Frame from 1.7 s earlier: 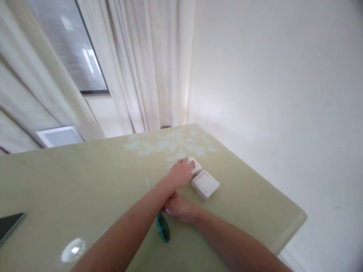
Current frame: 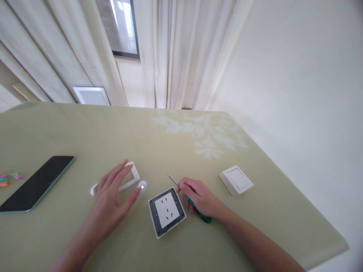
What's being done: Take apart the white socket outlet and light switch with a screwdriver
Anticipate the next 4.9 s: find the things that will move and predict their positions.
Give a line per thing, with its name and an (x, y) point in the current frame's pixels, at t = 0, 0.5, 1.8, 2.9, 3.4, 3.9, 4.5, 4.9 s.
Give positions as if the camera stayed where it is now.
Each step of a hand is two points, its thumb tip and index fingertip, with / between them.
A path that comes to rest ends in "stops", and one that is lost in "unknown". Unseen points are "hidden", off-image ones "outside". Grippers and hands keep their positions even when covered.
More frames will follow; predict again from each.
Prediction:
green-handled screwdriver: (189, 200) (183, 182) (185, 174) (180, 178) (179, 177) (175, 188) (179, 192) (182, 188)
dark socket module with white face: (167, 211) (155, 201) (157, 198) (157, 198) (157, 198) (159, 203) stops
white socket back box: (167, 215) (155, 205) (157, 202) (157, 202) (157, 202) (160, 207) stops
left hand: (136, 187)/(134, 168) (153, 209)/(157, 184) (156, 209)/(153, 182) (155, 209)/(154, 182) (156, 211)/(154, 183) (156, 217)/(155, 186) stops
right hand: (179, 183)/(177, 194) (180, 183)/(170, 180) (177, 182)/(179, 163) (172, 186)/(171, 170) (169, 188)/(177, 168) (172, 198)/(168, 188) (170, 194)/(173, 193) (167, 184)/(185, 185)

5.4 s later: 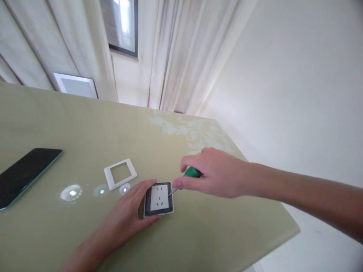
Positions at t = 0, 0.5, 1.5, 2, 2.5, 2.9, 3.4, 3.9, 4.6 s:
green-handled screwdriver: (186, 178) (184, 180) (174, 192) (173, 194) (171, 185) (170, 179) (172, 176) hidden hidden
left hand: (154, 211)/(156, 182) (154, 210)/(157, 183) (154, 209)/(156, 183) (155, 210)/(157, 183) (156, 211)/(157, 183) (154, 208)/(159, 185) (168, 194)/(163, 199) unknown
right hand: (176, 180)/(189, 182) (179, 172)/(190, 176) (176, 187)/(186, 189) (178, 190)/(190, 195) (177, 196)/(187, 196) (157, 205)/(158, 199) (165, 203)/(149, 190) (174, 182)/(171, 182) (175, 191)/(175, 178)

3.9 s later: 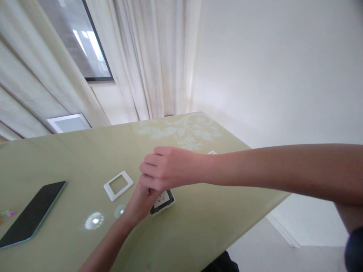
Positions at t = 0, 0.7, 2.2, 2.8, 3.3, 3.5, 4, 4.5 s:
green-handled screwdriver: hidden hidden (150, 169) (149, 171) (151, 171) (150, 173) (146, 177) (142, 179)
right hand: (146, 174)/(150, 176) (155, 182)/(156, 173) (143, 166)/(145, 166) (145, 167)/(145, 168) (145, 168)/(145, 169) (136, 175)/(143, 170) (130, 178)/(141, 172) (122, 184)/(141, 174)

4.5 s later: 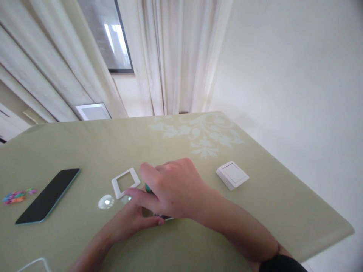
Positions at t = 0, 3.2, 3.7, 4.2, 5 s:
green-handled screwdriver: (149, 189) (156, 184) (156, 180) (155, 184) (148, 184)
right hand: (125, 194)/(148, 181) (143, 185)/(152, 182) (146, 180)/(150, 180) (143, 189)/(149, 181) (134, 193)/(137, 184)

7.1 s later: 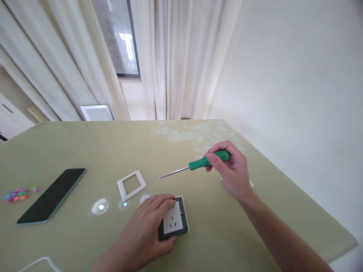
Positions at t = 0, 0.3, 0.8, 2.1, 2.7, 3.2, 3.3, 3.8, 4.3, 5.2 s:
green-handled screwdriver: (195, 165) (197, 180) (194, 177) (182, 198) (182, 199) (186, 185) (186, 186) (194, 190) (193, 199) (195, 193)
dark socket module with white face: (172, 218) (176, 219) (175, 218) (153, 194) (151, 193) (152, 195) (152, 195) (157, 200) (174, 216) (180, 214)
left hand: (167, 236)/(178, 206) (168, 236)/(182, 208) (171, 240)/(176, 201) (145, 188)/(155, 177) (143, 189)/(151, 177) (144, 190)/(151, 179) (144, 190)/(153, 179) (147, 189)/(153, 186) (161, 200)/(173, 204) (172, 205)/(171, 201)
right hand: (207, 155)/(212, 155) (208, 169)/(210, 174) (204, 169)/(204, 174) (195, 190)/(190, 194) (193, 190)/(189, 196) (197, 180)/(192, 184) (196, 181)/(191, 185) (189, 201)/(184, 190) (185, 203)/(187, 206) (186, 193)/(183, 197)

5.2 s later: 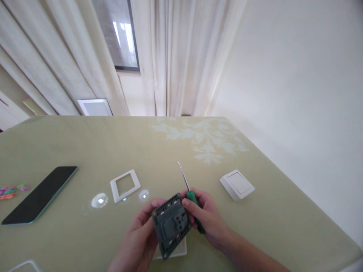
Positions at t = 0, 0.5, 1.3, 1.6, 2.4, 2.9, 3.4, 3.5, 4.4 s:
green-handled screwdriver: (191, 196) (191, 200) (192, 196) (191, 196) (194, 193) (195, 198) (179, 203) (179, 203) (182, 192)
white socket cover frame: (125, 185) (125, 185) (125, 185) (125, 185) (136, 173) stops
dark socket module with white face: (172, 224) (171, 232) (172, 225) (172, 225) (174, 219) (162, 205) (108, 181) (108, 188) (120, 218)
white socket back box: (172, 243) (172, 243) (172, 243) (172, 243) (172, 243) (172, 243) (172, 243) (172, 243) (163, 224)
small metal screw: hidden (142, 197) (130, 185) (126, 181) hidden hidden hidden hidden hidden
left hand: (165, 209)/(165, 204) (145, 188)/(143, 190) (117, 173)/(122, 170) (118, 172)/(127, 169) (132, 180)/(134, 172) (156, 209)/(160, 194) (103, 188)/(110, 180) (115, 192)/(114, 185) (132, 184)/(135, 185)
right hand: (181, 197)/(179, 199) (182, 203)/(181, 205) (183, 200)/(181, 202) (183, 201)/(182, 202) (186, 196)/(186, 197) (183, 201)/(184, 202) (177, 211)/(177, 209) (178, 210)/(177, 208) (177, 197)/(178, 198)

